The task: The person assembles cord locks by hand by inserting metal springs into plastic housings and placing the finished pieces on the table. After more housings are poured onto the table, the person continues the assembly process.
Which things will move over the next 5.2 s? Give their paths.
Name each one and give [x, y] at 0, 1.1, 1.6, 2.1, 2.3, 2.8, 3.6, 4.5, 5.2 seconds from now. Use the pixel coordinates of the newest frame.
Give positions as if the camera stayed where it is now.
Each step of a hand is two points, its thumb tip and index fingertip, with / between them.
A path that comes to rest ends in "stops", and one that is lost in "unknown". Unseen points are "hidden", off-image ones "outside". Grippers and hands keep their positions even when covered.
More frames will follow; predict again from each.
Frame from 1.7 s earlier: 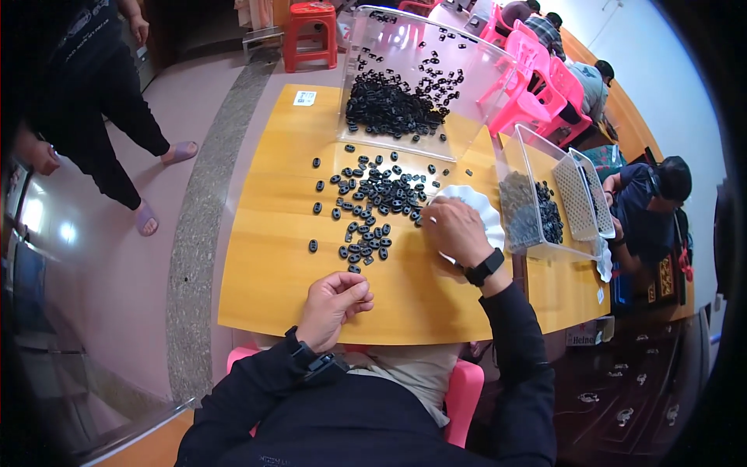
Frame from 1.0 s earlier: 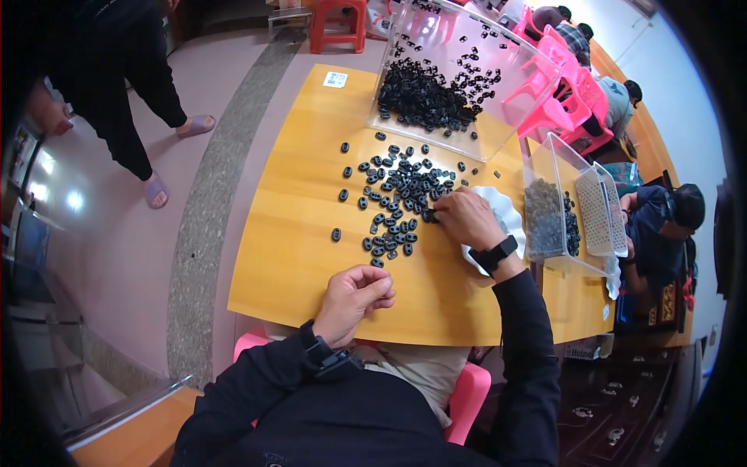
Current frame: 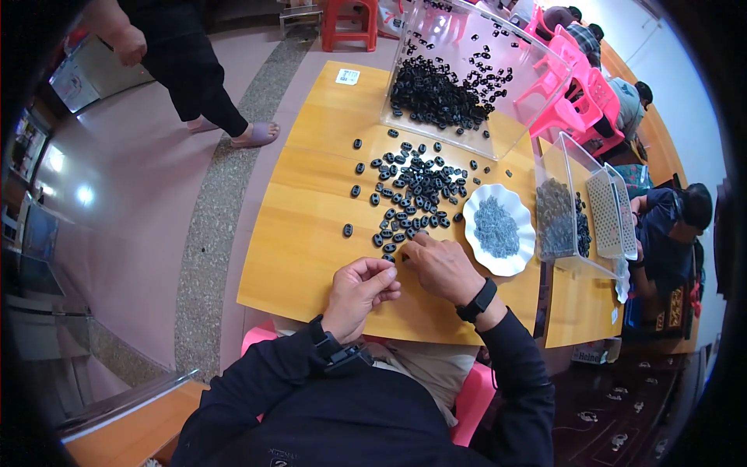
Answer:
small black cord lock plunger: [405, 257] [406, 283] hidden hidden hidden hidden [420, 302] [419, 299] [408, 286]
tiny metal spring: hidden hidden hidden hidden hidden [498, 238] [424, 294] [420, 296] [418, 287]
right hand: [415, 262]/[416, 257] [413, 288]/[412, 282] [490, 251]/[490, 245] [488, 245]/[489, 246] [488, 248]/[491, 247] [500, 242]/[504, 244] [428, 293]/[431, 296] [426, 302]/[429, 298] [465, 269]/[465, 258]

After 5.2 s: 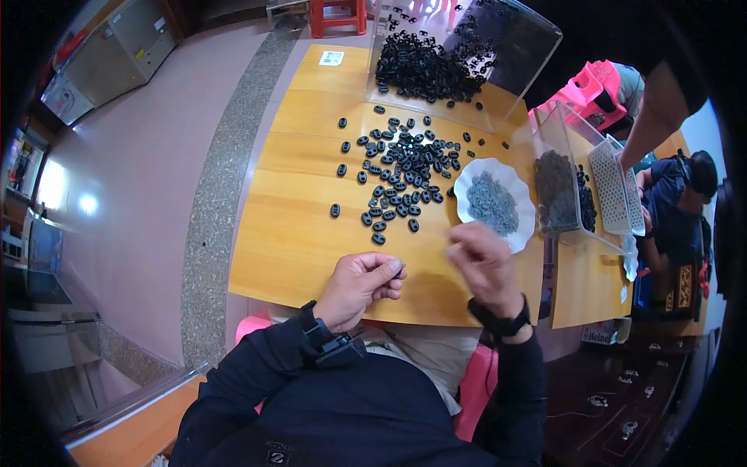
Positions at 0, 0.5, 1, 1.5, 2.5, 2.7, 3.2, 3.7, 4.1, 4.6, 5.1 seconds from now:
black oval cord lock housing: [413, 224] [413, 224] [413, 224] [413, 224] [416, 226] [428, 228] [433, 232] [432, 234] [428, 240] [429, 241] [412, 256]
left hand: [397, 263]/[405, 269] [396, 263]/[406, 260] [394, 263]/[401, 259] [395, 267]/[401, 262] [389, 255]/[392, 249] [389, 256]/[391, 250] unknown
right hand: [463, 247]/[462, 234] [416, 264]/[414, 263] [414, 267]/[411, 266] [411, 271]/[410, 268] [422, 228]/[422, 221] [430, 234]/[427, 223] [438, 234]/[429, 230] [432, 244]/[428, 225] [429, 250]/[424, 229] [435, 249]/[424, 230] [414, 268]/[412, 244]

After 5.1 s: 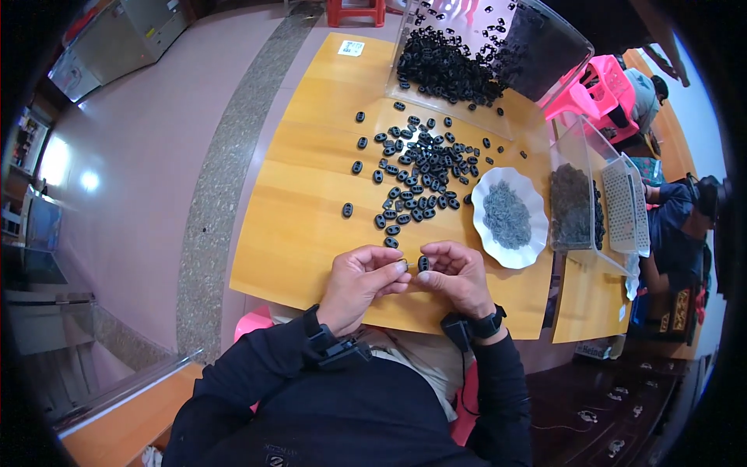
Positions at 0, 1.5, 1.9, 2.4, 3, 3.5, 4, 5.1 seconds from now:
small black cord lock plunger: [405, 265] [409, 271] [413, 273] [419, 279] hidden hidden hidden hidden
black oval cord lock housing: [423, 264] [418, 270] [417, 273] [422, 280] hidden hidden hidden hidden
left hand: [398, 265]/[400, 255] [403, 270]/[405, 263] [407, 274]/[410, 268] [413, 281]/[411, 275] [398, 264]/[395, 258] [402, 263]/[403, 258] stops
right hand: [423, 275]/[421, 250] [418, 281]/[417, 260] [417, 284]/[414, 263] [422, 292]/[416, 272] [548, 216]/[558, 208] [550, 229]/[548, 227] [457, 206]/[458, 201] [449, 190]/[449, 188]

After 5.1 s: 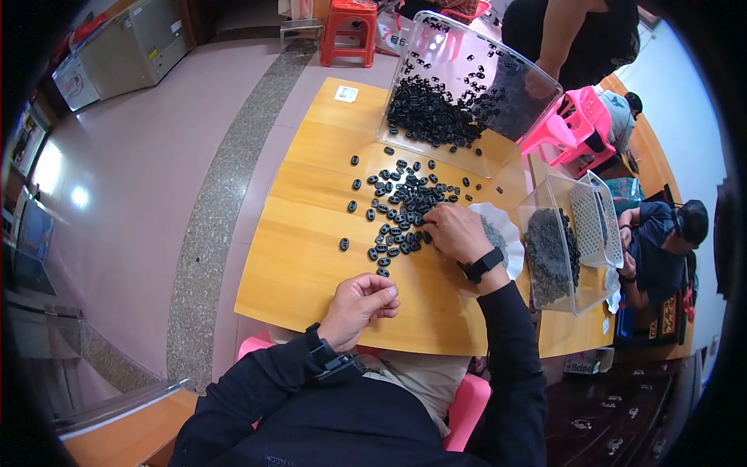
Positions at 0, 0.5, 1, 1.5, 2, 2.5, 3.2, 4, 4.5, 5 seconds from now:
small black cord lock plunger: hidden hidden hidden hidden [416, 228] [399, 293] hidden hidden hidden hidden
right hand: [432, 225]/[432, 223] [432, 225]/[436, 225] [435, 222]/[436, 222] [430, 222]/[432, 220] [425, 234]/[418, 227] [420, 294]/[415, 288] [481, 258]/[482, 255] [477, 265]/[479, 259] [477, 261]/[480, 257] [479, 258]/[484, 252]

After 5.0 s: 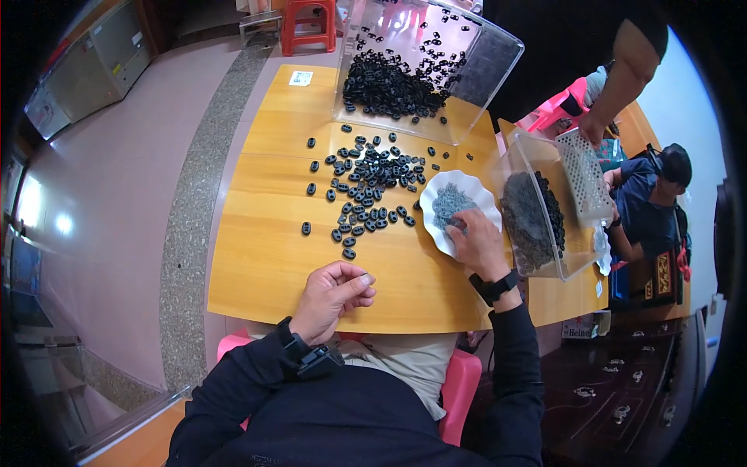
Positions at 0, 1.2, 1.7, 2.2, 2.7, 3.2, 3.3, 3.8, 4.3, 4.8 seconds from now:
small black cord lock plunger: hidden hidden hidden hidden [384, 302] [380, 298] [379, 296] [375, 288] [376, 286] [373, 278]
tiny metal spring: hidden [477, 228] [430, 254] [386, 293] [386, 298] [382, 294] [379, 293] [380, 288] [380, 283] hidden
right hand: [454, 229]/[458, 222] [467, 222]/[467, 225] [434, 257]/[430, 258] [392, 298]/[393, 296] [392, 303]/[394, 296] [388, 298]/[390, 293] [390, 297]/[389, 291] [429, 268]/[428, 264] [389, 287]/[388, 278] [389, 270]/[383, 269]

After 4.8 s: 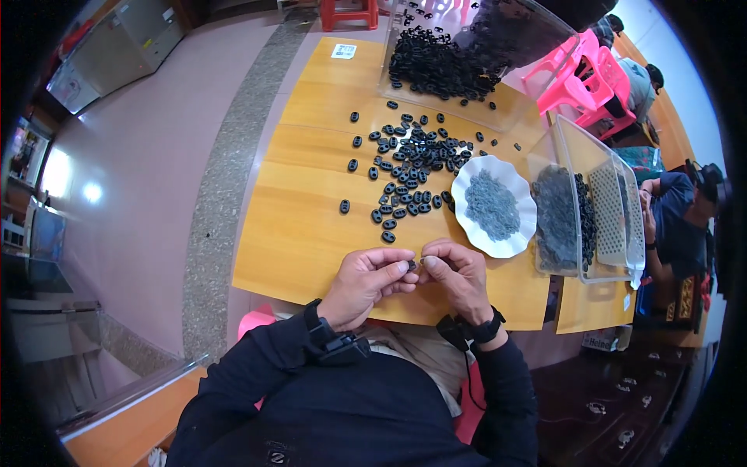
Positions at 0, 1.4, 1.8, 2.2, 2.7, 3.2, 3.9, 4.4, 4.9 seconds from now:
small black cord lock plunger: [411, 265] [413, 271] [412, 278] [408, 267] [366, 232] [383, 243] [390, 250] stops
black oval cord lock housing: [389, 237] [389, 237] [389, 237] [389, 237] [389, 232] [414, 237] [424, 239] [424, 241] [416, 246]
left hand: [401, 263]/[411, 257] [404, 268]/[408, 262] [405, 276]/[409, 272] [399, 265]/[403, 258] [361, 234]/[361, 225] [377, 244]/[378, 237] [382, 250]/[383, 242] stops
right hand: [429, 258]/[422, 256] [424, 269]/[420, 267] [418, 281]/[415, 275] [418, 265]/[415, 261] [396, 241]/[398, 233] [421, 237]/[413, 238] [433, 242]/[422, 227] [431, 248]/[423, 228] [420, 257]/[415, 235]

